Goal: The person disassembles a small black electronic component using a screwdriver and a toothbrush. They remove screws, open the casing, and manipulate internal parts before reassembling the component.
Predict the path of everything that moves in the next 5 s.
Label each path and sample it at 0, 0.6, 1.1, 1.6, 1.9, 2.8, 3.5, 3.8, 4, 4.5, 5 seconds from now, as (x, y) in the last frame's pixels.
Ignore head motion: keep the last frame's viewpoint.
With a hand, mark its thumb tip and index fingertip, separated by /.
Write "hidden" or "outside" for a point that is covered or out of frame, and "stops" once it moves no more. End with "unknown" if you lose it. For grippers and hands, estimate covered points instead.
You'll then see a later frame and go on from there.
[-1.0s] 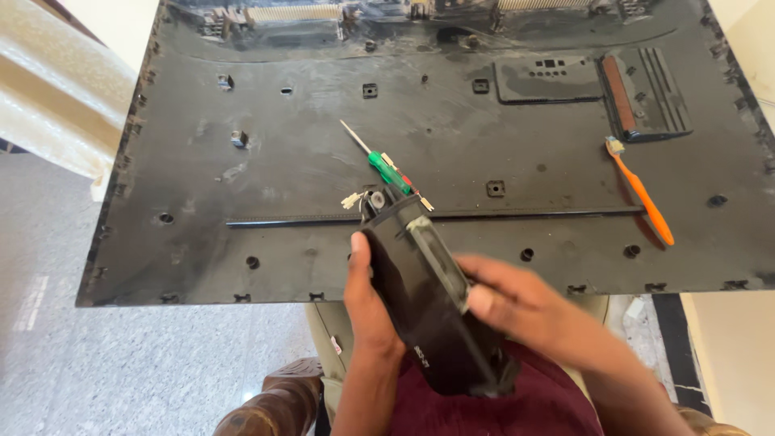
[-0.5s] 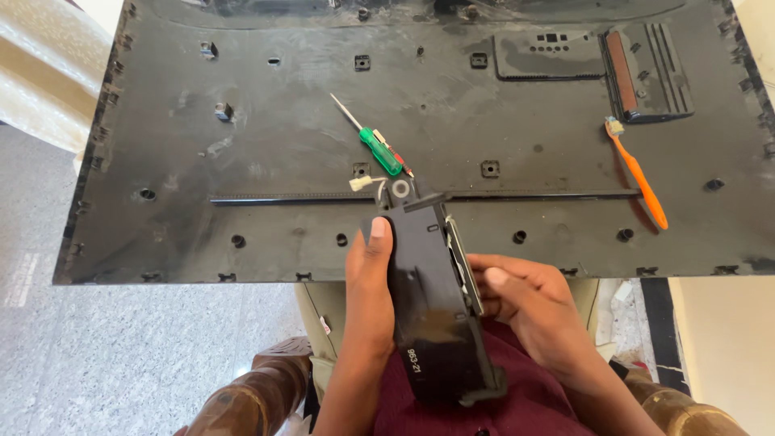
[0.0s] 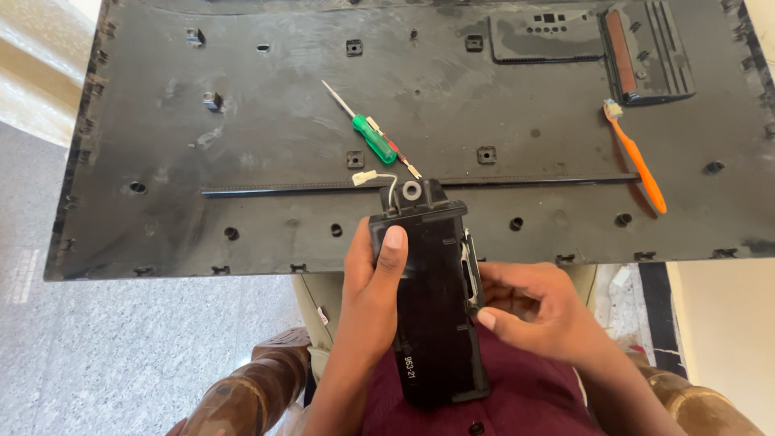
black plastic speaker enclosure: (432, 303) (437, 301) (439, 302) (440, 286) (441, 288) (450, 285) (447, 285) (438, 286) (434, 283) (453, 289) (452, 291)
metal-framed speaker driver: (471, 270) (480, 270) (486, 279) (473, 267) (479, 273) (490, 272) (486, 276) (475, 273) (473, 260) (502, 271) (500, 274)
left hand: (394, 228)/(413, 227) (405, 235)/(407, 243) (414, 247)/(408, 247) (457, 293)/(418, 231) (468, 317)/(461, 254) (470, 304)/(454, 243) (472, 315)/(399, 198) (459, 309)/(390, 206) (442, 305)/(376, 213) (454, 319)/(404, 219) (447, 322)/(403, 217)
right hand: (485, 315)/(465, 273) (494, 319)/(467, 297) (482, 318)/(476, 273) (483, 316)/(475, 270) (495, 311)/(486, 271) (482, 286)/(483, 274) (478, 293)/(481, 276) (472, 287)/(467, 273) (479, 297)/(457, 266) (500, 316)/(477, 295) (491, 317)/(480, 261)

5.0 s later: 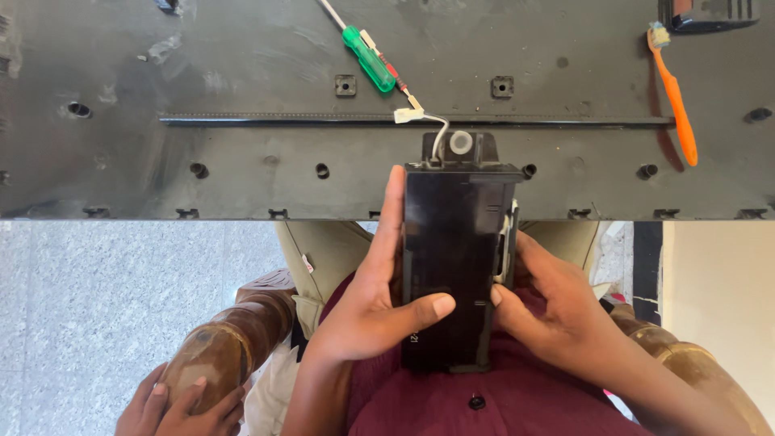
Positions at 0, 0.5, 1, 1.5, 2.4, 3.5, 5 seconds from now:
black plastic speaker enclosure: (454, 266) (438, 254) (449, 262) (463, 276) (453, 271) (452, 243) (484, 239)
metal-framed speaker driver: (509, 245) (488, 231) (494, 232) (515, 255) (538, 248) (511, 241) (539, 264)
left hand: (447, 303)/(397, 173) (442, 272)/(405, 168) (434, 241)/(387, 180) (449, 258)/(411, 193) (446, 254)/(405, 185) (499, 289)/(461, 195) (495, 313)/(433, 160)
right hand: (494, 293)/(486, 227) (503, 261)/(487, 224) (492, 238)/(486, 225) (513, 264)/(493, 240) (546, 241)/(530, 228) (537, 229)/(507, 217) (545, 279)/(553, 216)

